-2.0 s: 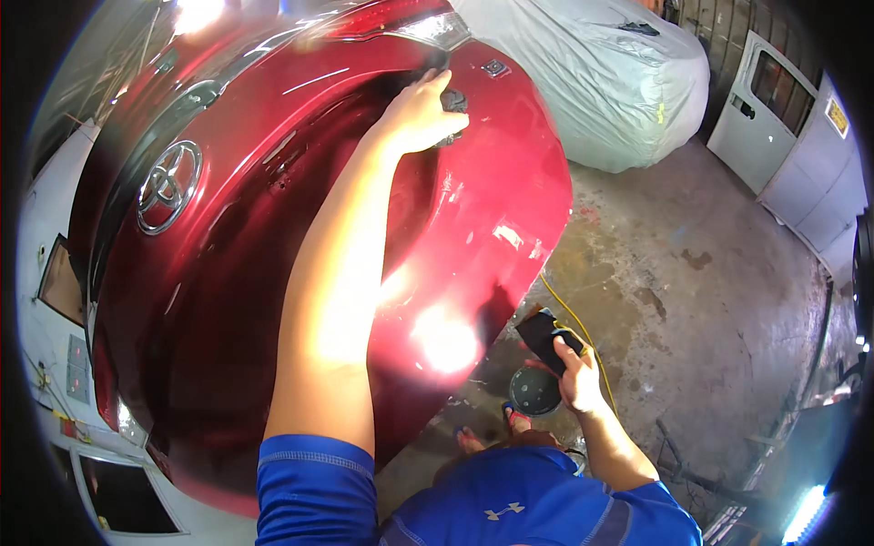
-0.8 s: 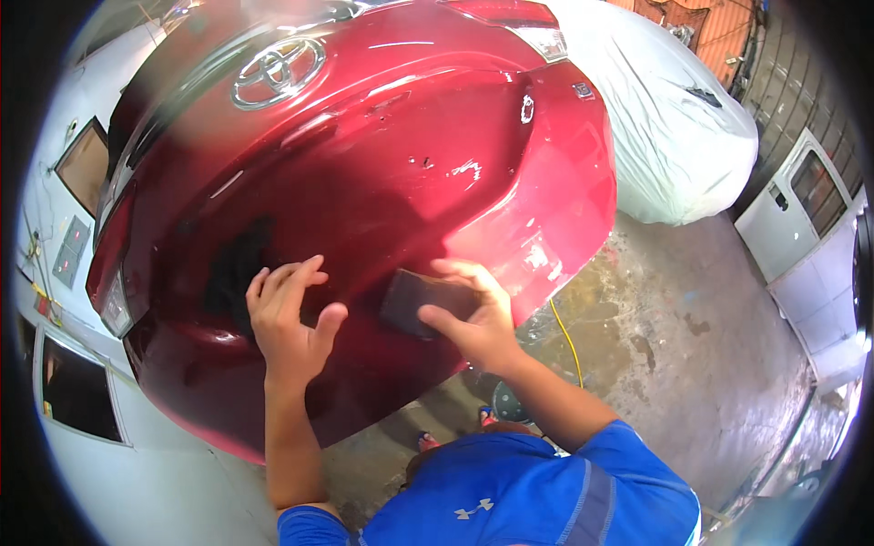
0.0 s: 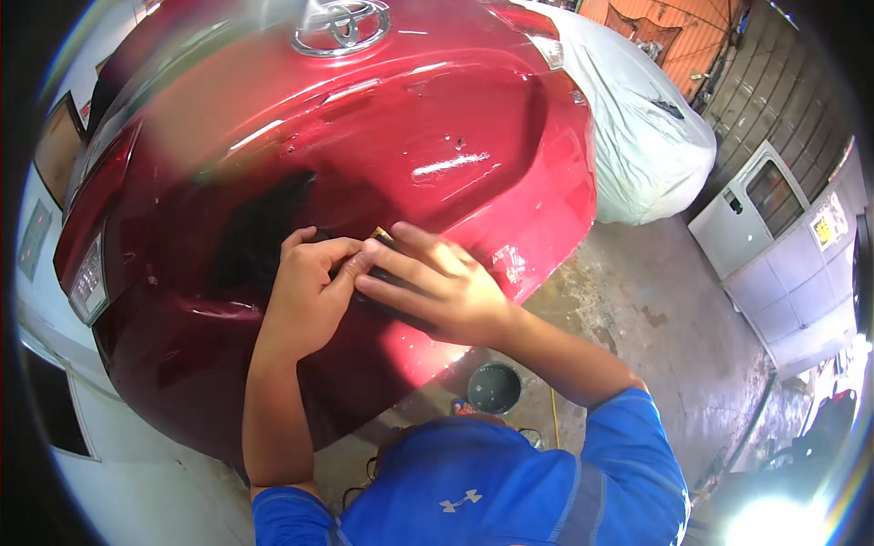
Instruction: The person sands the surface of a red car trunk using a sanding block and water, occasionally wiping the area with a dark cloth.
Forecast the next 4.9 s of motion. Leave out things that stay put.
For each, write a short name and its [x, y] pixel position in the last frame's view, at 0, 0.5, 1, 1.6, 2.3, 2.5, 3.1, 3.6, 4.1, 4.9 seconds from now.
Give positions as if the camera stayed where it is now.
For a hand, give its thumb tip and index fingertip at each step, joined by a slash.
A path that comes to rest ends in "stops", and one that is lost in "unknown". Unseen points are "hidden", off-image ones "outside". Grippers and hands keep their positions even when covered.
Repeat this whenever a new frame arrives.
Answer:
dark cloth: [280, 266] [296, 258] [337, 285] [220, 500] [297, 505] [288, 497] [313, 517] [284, 492] [102, 398] [121, 324]
sanding block with dark sandpaper: [393, 266] [473, 153] [493, 147] [234, 266] [368, 331] [295, 296] [234, 296] [251, 294] [298, 278] [197, 313]
left hand: [365, 256]/[367, 259] [340, 264]/[290, 215] [344, 304]/[321, 286] [199, 498]/[208, 493] [278, 493]/[291, 492] [271, 486]/[281, 489] [302, 508]/[297, 518] [258, 486]/[266, 486] [102, 412]/[95, 396] [173, 280]/[179, 285]
right hand: [404, 306]/[364, 284] [485, 158]/[482, 123] [495, 156]/[489, 122] [232, 272]/[202, 243] [369, 299]/[359, 278] [278, 300]/[279, 248] [254, 312]/[223, 269] [282, 329]/[234, 303] [290, 275]/[298, 244] [220, 334]/[174, 311]

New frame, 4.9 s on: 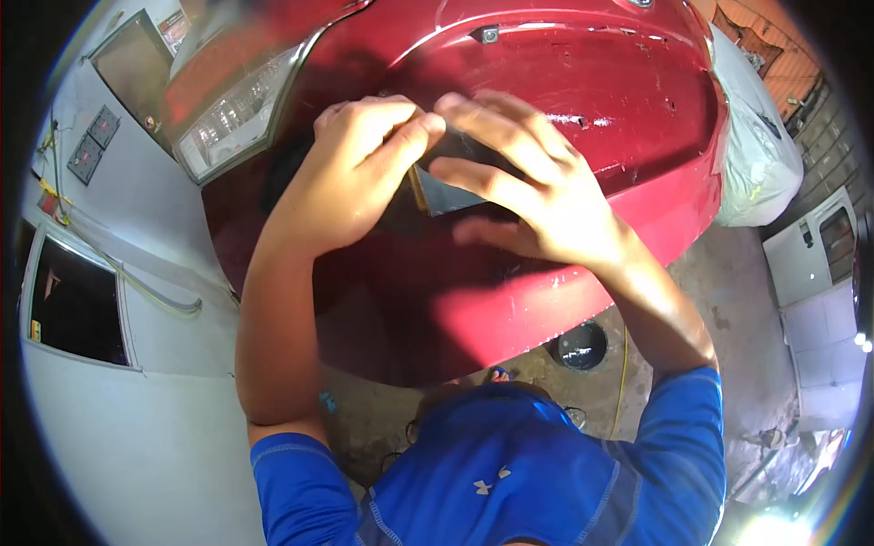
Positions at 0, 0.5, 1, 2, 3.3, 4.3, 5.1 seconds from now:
dark cloth: [289, 175] [307, 230] [299, 238] [312, 231] [321, 236] [302, 241] [296, 248]
sanding block with dark sandpaper: [457, 175] [481, 184] [505, 197] [504, 123] [458, 154] [443, 173] [486, 200]
left hand: [425, 128]/[416, 140] [344, 221]/[307, 191] [337, 223]/[299, 201] [349, 216]/[305, 197] [351, 223]/[307, 202] [337, 227]/[296, 207] [323, 231]/[286, 213]
right hand: [475, 208]/[446, 160] [494, 209]/[464, 160] [518, 224]/[483, 177] [514, 129]/[495, 100] [464, 168]/[438, 142] [490, 208]/[446, 161] [514, 216]/[472, 173]

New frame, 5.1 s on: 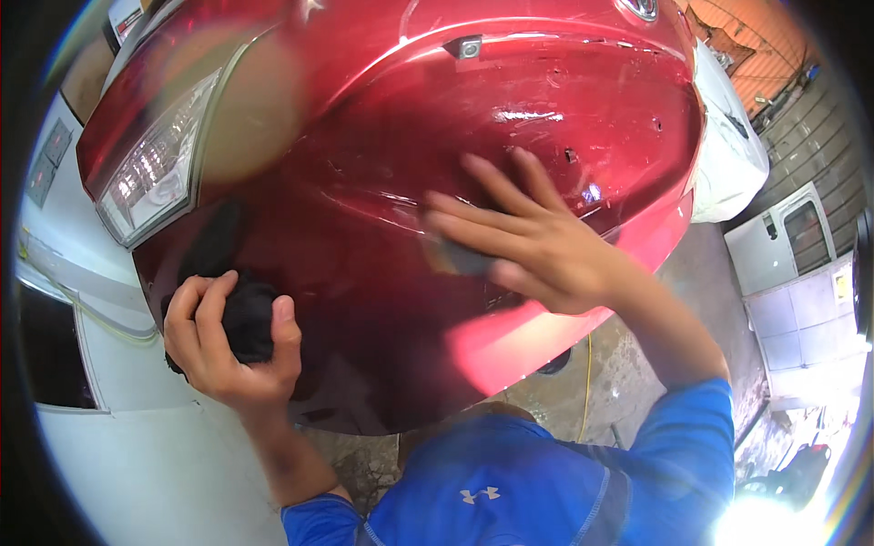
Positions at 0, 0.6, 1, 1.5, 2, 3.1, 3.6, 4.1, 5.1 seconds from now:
dark cloth: [246, 321] [255, 305] [255, 312] [254, 310] [194, 312] [192, 313] [189, 312] stops
sanding block with dark sandpaper: [464, 253] [434, 207] [469, 200] [585, 120] [524, 159] [499, 137] [438, 165] [401, 185] [473, 147]
left hand: [274, 297]/[229, 278] [284, 282]/[237, 265] [284, 291]/[238, 274] [299, 293]/[241, 264] [236, 319]/[188, 266] [231, 317]/[186, 267] [225, 314]/[183, 267] stops
right hand: [497, 272]/[448, 219] [475, 228]/[422, 182] [506, 220]/[457, 182] [577, 164]/[564, 112] [541, 169]/[552, 112] [520, 162]/[507, 137] [498, 175]/[475, 137] [498, 170]/[481, 140] [547, 164]/[528, 131]

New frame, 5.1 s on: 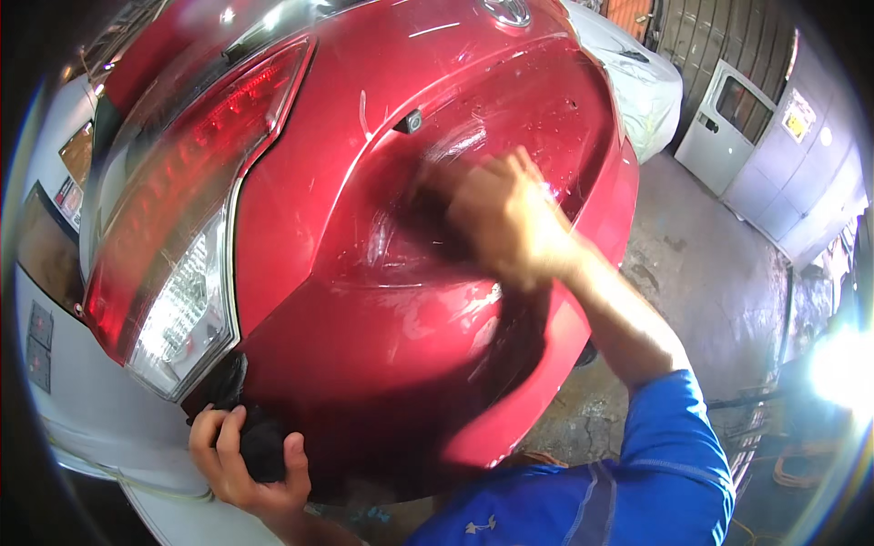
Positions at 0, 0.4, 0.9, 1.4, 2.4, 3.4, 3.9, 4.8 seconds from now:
dark cloth: [261, 445] [265, 442] [263, 447] [238, 468] [233, 466] [226, 460] [234, 459] [240, 456]
sanding block with dark sandpaper: [440, 207] [506, 151] [478, 161] [485, 165] [493, 158] [537, 131] [590, 142] [559, 114]
left hand: [296, 434]/[240, 413] [291, 432]/[237, 409] [283, 436]/[234, 413] [239, 461]/[205, 448] [232, 460]/[198, 449] [220, 454]/[195, 444] [228, 455]/[200, 445] [237, 446]/[207, 433]
right hand: [504, 192]/[476, 173] [511, 159]/[490, 145] [527, 163]/[506, 157] [526, 150]/[514, 129] [550, 120]/[538, 102] [553, 140]/[549, 114] [600, 153]/[593, 126] [540, 128]/[551, 101]

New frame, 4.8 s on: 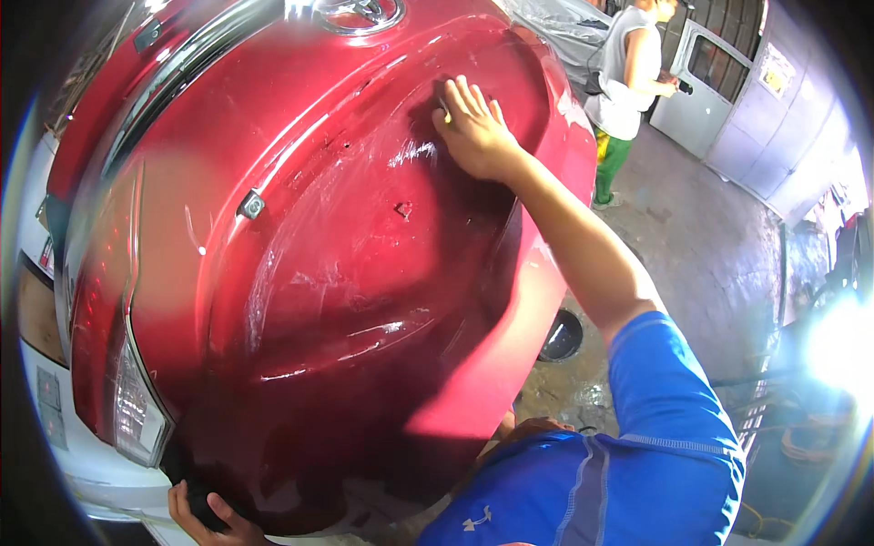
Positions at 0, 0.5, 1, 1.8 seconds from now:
dark cloth: [206, 505] [201, 516] [204, 503] [433, 95]
sanding block with dark sandpaper: [452, 112] [400, 186] [396, 189] [401, 214]
left hand: [200, 498]/[180, 489] [207, 500]/[186, 493] [217, 489]/[180, 488] [428, 106]/[412, 83]
right hand: [428, 136]/[443, 98] [401, 185]/[415, 132] [402, 189]/[407, 137] [398, 222]/[393, 164]

